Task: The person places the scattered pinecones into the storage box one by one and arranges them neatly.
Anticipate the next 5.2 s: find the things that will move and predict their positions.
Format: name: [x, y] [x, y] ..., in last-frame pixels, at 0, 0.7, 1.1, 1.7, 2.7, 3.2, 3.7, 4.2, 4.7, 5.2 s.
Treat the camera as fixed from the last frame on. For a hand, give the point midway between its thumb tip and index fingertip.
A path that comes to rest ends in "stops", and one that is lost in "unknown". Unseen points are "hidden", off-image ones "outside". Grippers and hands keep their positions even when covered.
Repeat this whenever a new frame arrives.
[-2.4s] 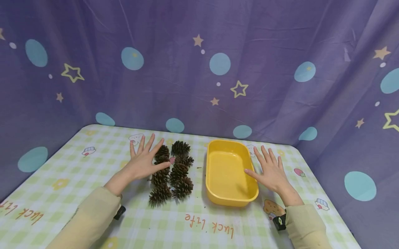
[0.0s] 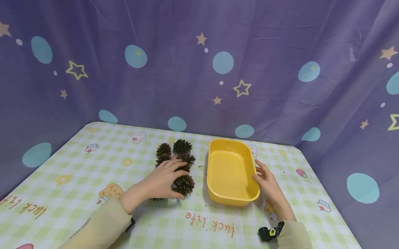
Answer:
brown pinecone: [185, 186] [185, 184] [186, 182] [189, 177] [202, 160] [210, 154] [217, 150] [221, 148] [226, 147] [228, 150]
left hand: [182, 185] [184, 186] [185, 183] [188, 178] [201, 161] [209, 155] [215, 150] [220, 149] [223, 147] [226, 150]

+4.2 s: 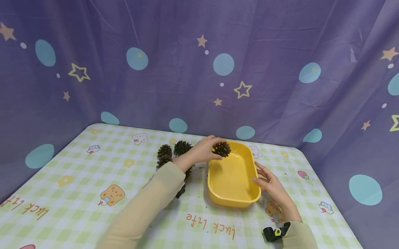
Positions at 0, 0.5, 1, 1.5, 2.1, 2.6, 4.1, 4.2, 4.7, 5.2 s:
brown pinecone: [222, 149] [227, 148] [229, 152] [233, 154] stops
left hand: [221, 150] [224, 148] [227, 151] [231, 155] [232, 155] [234, 155] [221, 152] [219, 153] [207, 153] [198, 157]

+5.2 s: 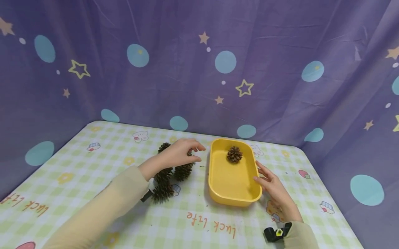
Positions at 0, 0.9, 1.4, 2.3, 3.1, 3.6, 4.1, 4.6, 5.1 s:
brown pinecone: [163, 193] [163, 193] [163, 193] [163, 192] [165, 190] [168, 186] [177, 179] [188, 169] [199, 162]
left hand: [199, 156] [181, 168] [168, 177] [162, 188] [166, 191] [168, 187] [177, 177] [187, 168] [199, 161]

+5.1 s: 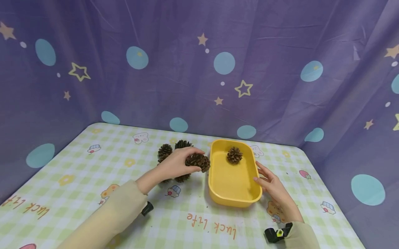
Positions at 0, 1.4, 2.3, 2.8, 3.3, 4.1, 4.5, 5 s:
brown pinecone: [198, 163] [221, 149] [221, 149] [221, 151] stops
left hand: [198, 161] [222, 149] [221, 149] [221, 150] stops

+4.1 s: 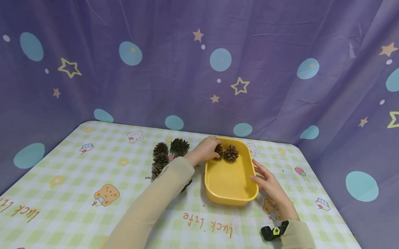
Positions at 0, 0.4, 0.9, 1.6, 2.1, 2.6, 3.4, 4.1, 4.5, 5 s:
brown pinecone: [180, 173] [180, 173] [180, 173] [180, 173] [180, 173] [178, 171] [181, 169] [182, 168] [184, 167] [188, 163]
left hand: [217, 150] [217, 149] [215, 151] [198, 161] [181, 168] [177, 173] [181, 172] [182, 170] [184, 168] [188, 163]

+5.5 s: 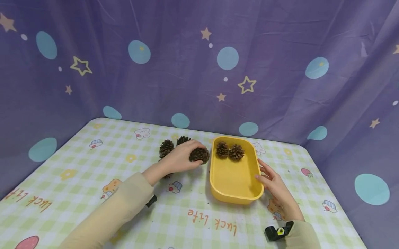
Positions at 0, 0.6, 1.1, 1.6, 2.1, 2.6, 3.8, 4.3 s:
brown pinecone: [199, 156] [215, 153] [224, 155] [231, 158] [234, 160] [237, 162] [238, 162] [240, 163]
left hand: [200, 155] [216, 152] [226, 154] [232, 156] [234, 158] stops

